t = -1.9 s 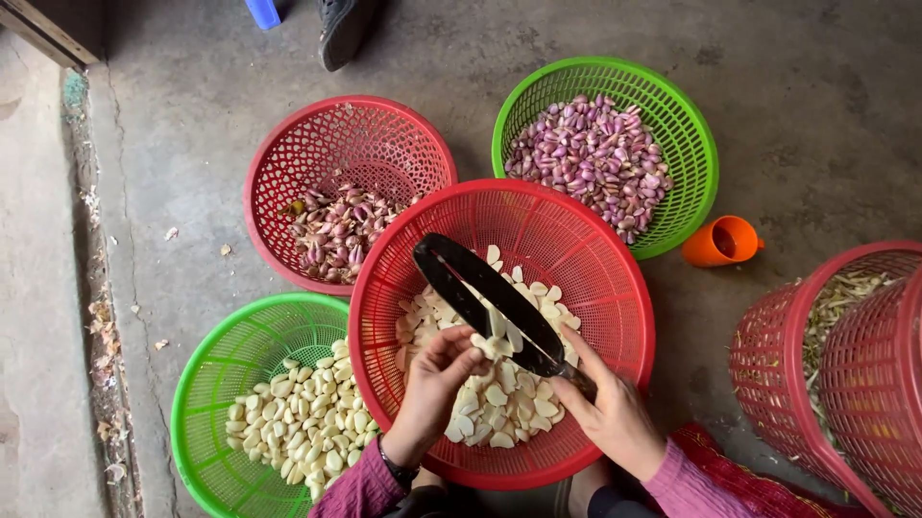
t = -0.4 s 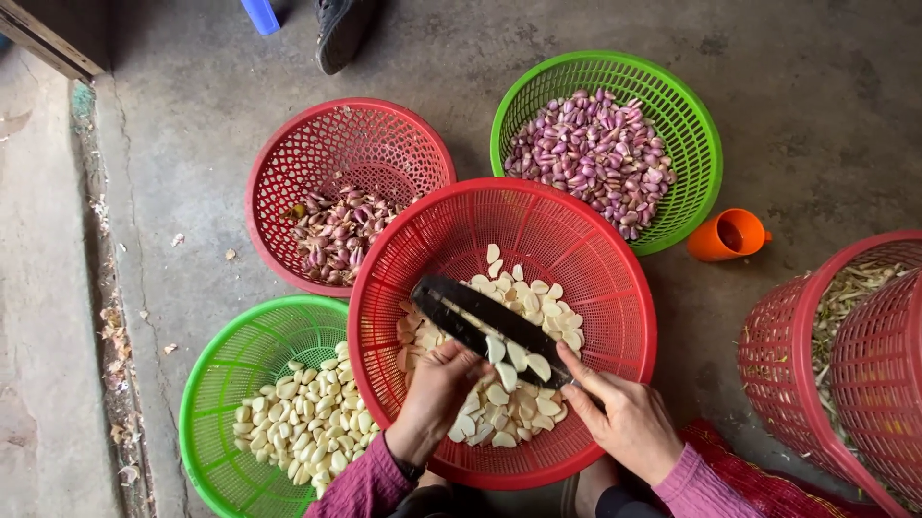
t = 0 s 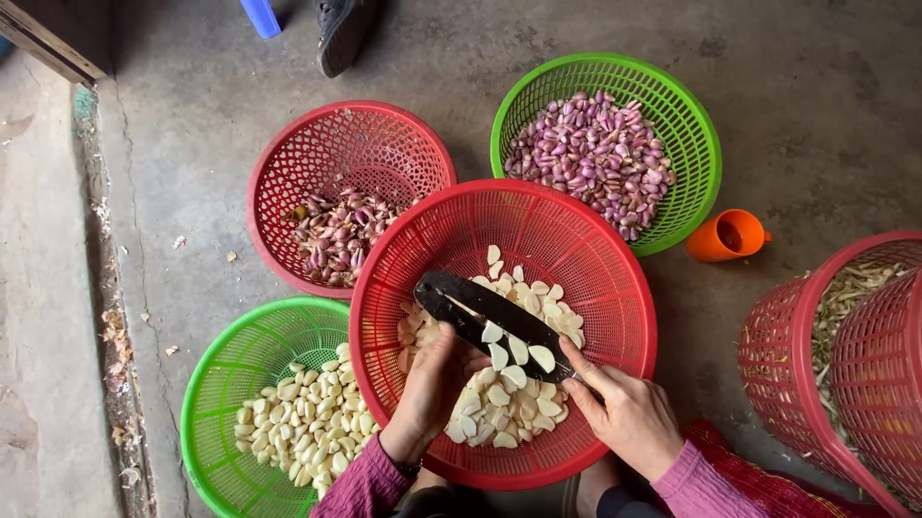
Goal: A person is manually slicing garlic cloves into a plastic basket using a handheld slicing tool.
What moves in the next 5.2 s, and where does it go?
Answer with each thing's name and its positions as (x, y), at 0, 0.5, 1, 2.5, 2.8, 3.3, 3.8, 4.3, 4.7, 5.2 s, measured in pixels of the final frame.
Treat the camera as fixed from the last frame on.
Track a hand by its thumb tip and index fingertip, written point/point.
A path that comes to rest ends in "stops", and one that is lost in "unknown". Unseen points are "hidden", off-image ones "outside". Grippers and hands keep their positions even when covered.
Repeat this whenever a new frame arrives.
black slotted slicing knife: (496, 328) (490, 341) (515, 312) (458, 345) (464, 330) (475, 334) (476, 338) (477, 345) (503, 320) (498, 319)
left hand: (448, 326)/(461, 346) (458, 332)/(465, 325) (440, 348)/(448, 338) (437, 348)/(438, 339) (451, 361)/(452, 346) (449, 347)/(451, 341) (441, 340)/(451, 329) (434, 335)/(441, 332) (388, 341)/(393, 328) (326, 345)/(326, 348)
right hand: (568, 389)/(565, 341) (562, 399)/(558, 350) (598, 365)/(600, 324) (538, 399)/(533, 348) (542, 391)/(539, 338) (552, 392)/(547, 340) (549, 394)/(545, 342) (549, 398)/(544, 347) (579, 379)/(579, 335) (568, 385)/(570, 333)

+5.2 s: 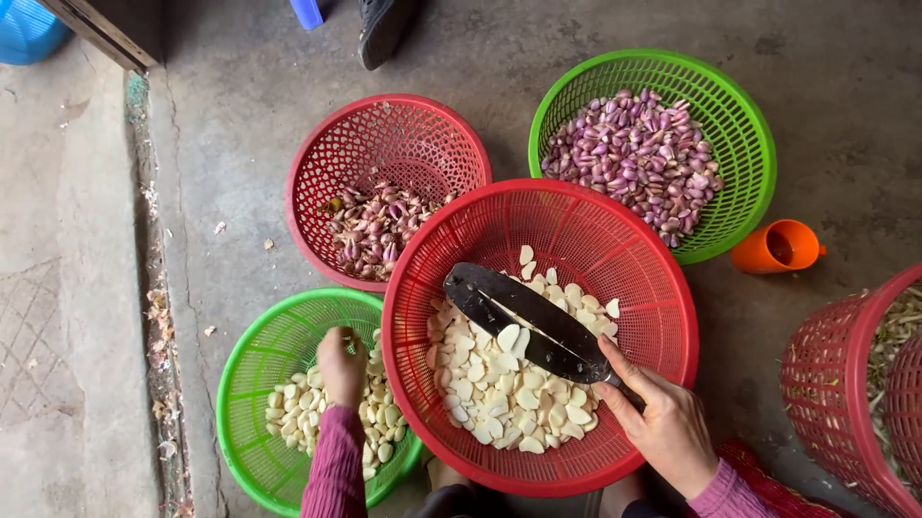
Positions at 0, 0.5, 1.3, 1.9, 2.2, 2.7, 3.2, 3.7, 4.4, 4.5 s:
black slotted slicing knife: (529, 322) (486, 337) (499, 353) (514, 332) (503, 345) (530, 324) (519, 327) (522, 331) (499, 334) (495, 339)
left hand: (354, 336)/(354, 338) (465, 343)/(468, 328) (477, 346)/(473, 339) (477, 337)/(483, 350) (473, 334)/(467, 358) (367, 338)/(371, 325) (368, 339)/(367, 328) (356, 349)/(358, 338) (466, 345)/(467, 331) (465, 344)/(463, 332)
right hand: (599, 394)/(604, 341) (565, 402)/(562, 348) (577, 410)/(571, 355) (581, 398)/(581, 346) (577, 401)/(576, 350) (601, 394)/(603, 341) (590, 397)/(590, 344) (592, 400)/(590, 346) (574, 400)/(571, 347) (572, 405)/(569, 353)

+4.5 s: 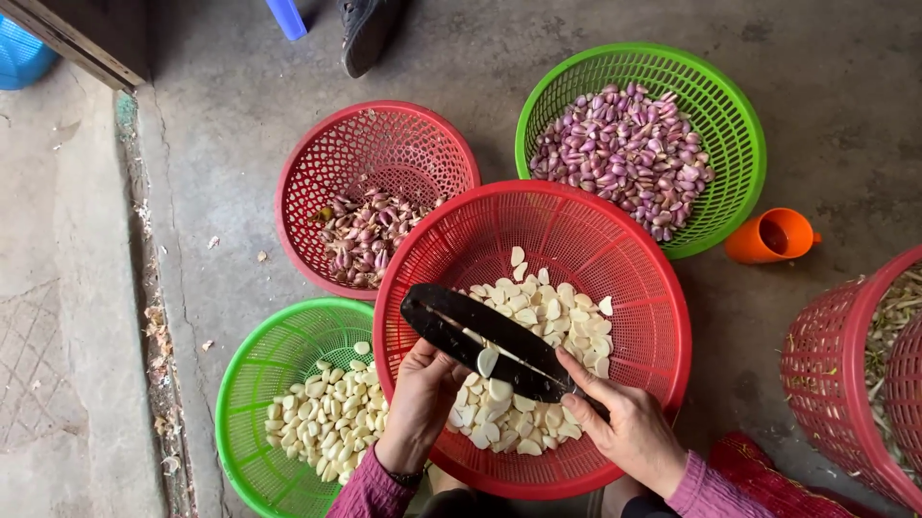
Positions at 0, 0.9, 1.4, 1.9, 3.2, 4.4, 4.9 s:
left hand: (459, 349)/(455, 337) (442, 334)/(462, 307) (461, 338)/(468, 331) (490, 376)/(496, 371) (456, 345)/(452, 336) (456, 340)/(463, 328) (477, 345)/(491, 356)
right hand: (568, 406)/(563, 353) (574, 400)/(570, 348) (573, 406)/(568, 355) (594, 389)/(593, 354) (554, 406)/(546, 355) (559, 397)/(557, 347) (572, 385)/(572, 345)

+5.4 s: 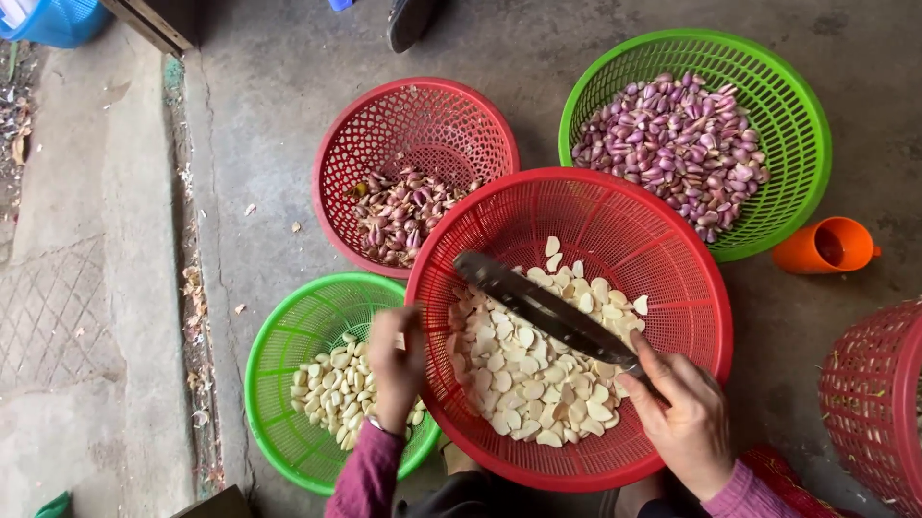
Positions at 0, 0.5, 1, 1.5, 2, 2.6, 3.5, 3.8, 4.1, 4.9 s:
black slotted slicing knife: (547, 311) (550, 307) (534, 320) (488, 329) (513, 322) (518, 330) (539, 316) (522, 326) (490, 337) (518, 325)
left hand: (427, 319)/(430, 312) (398, 338)/(398, 345) (396, 338)/(395, 333) (459, 321)/(461, 303) (472, 317)/(492, 304) (482, 320)/(489, 309) (375, 341)/(379, 337) (367, 317)/(360, 299) (470, 335)/(475, 328) (477, 325)/(494, 311)
right hand: (623, 386)/(639, 340) (621, 391)/(633, 342) (604, 395)/(613, 344) (568, 396)/(566, 343) (584, 392)/(585, 340) (587, 396)/(588, 345) (607, 388)/(613, 338) (594, 399)/(595, 345) (569, 400)/(567, 348) (590, 395)/(591, 342)

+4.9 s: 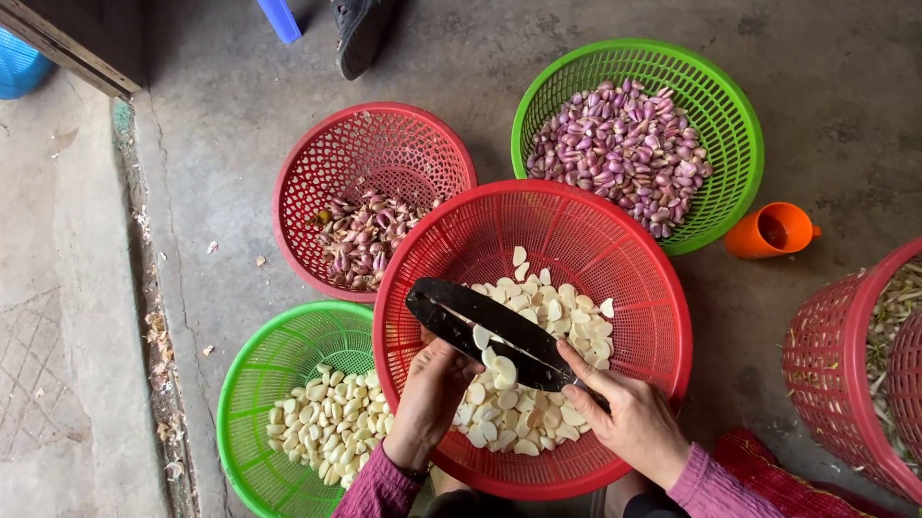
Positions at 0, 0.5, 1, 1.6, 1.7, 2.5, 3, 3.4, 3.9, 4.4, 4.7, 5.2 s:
black slotted slicing knife: (493, 335) (491, 342) (522, 320) (509, 324) (505, 330) (472, 355) (487, 337) (490, 342) (515, 329) (511, 329) (490, 340) (469, 346)
left hand: (451, 340)/(467, 324) (453, 339)/(461, 325) (355, 337)/(353, 327) (327, 361)/(326, 350) (330, 362)/(333, 351) (445, 354)/(441, 340) (438, 336)/(466, 332) (457, 344)/(467, 341) (398, 339)/(405, 329) (345, 355)/(349, 341) (344, 342)/(336, 325) (451, 357)/(449, 344)
right hand: (568, 397)/(564, 345) (567, 399)/(562, 349) (595, 389)/(595, 338) (583, 390)/(582, 338) (579, 394)/(576, 342) (553, 410)/(545, 358) (565, 396)/(560, 345) (567, 400)/(562, 349) (587, 391)/(586, 340) (582, 393)/(580, 342) (568, 404)/(561, 350) (552, 403)/(547, 351)

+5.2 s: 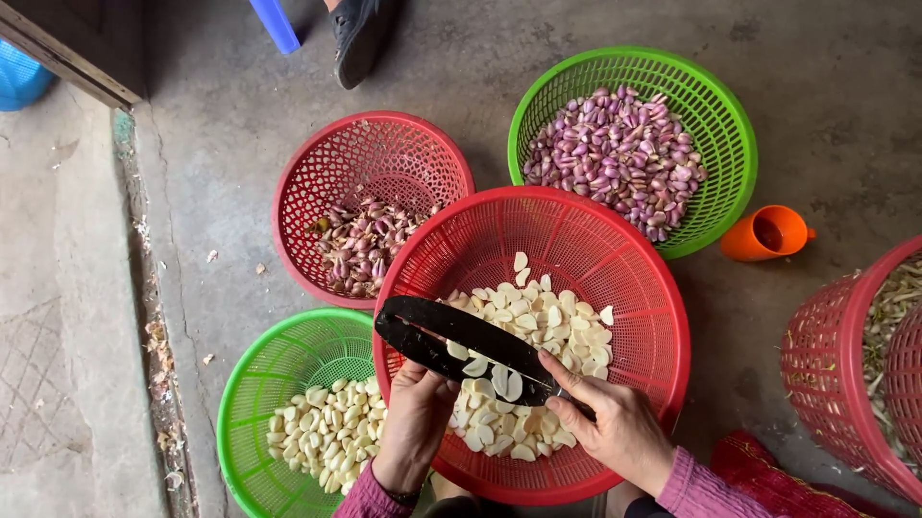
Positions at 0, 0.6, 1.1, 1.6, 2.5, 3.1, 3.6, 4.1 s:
black slotted slicing knife: (468, 351) (490, 336) (487, 335) (507, 321) (494, 326) (470, 348) (475, 353) (486, 342)
left hand: (451, 362)/(449, 349) (431, 339)/(466, 320) (499, 369)/(509, 370) (324, 342)/(320, 332) (326, 351)/(323, 333) (450, 351)/(448, 344) (459, 357)/(453, 352) (452, 347)/(465, 346)
right hand: (552, 406)/(546, 355) (565, 397)/(562, 346) (571, 387)/(572, 344) (582, 389)/(591, 340) (564, 395)/(560, 342) (552, 406)/(546, 355) (556, 405)/(547, 354) (561, 399)/(555, 348)

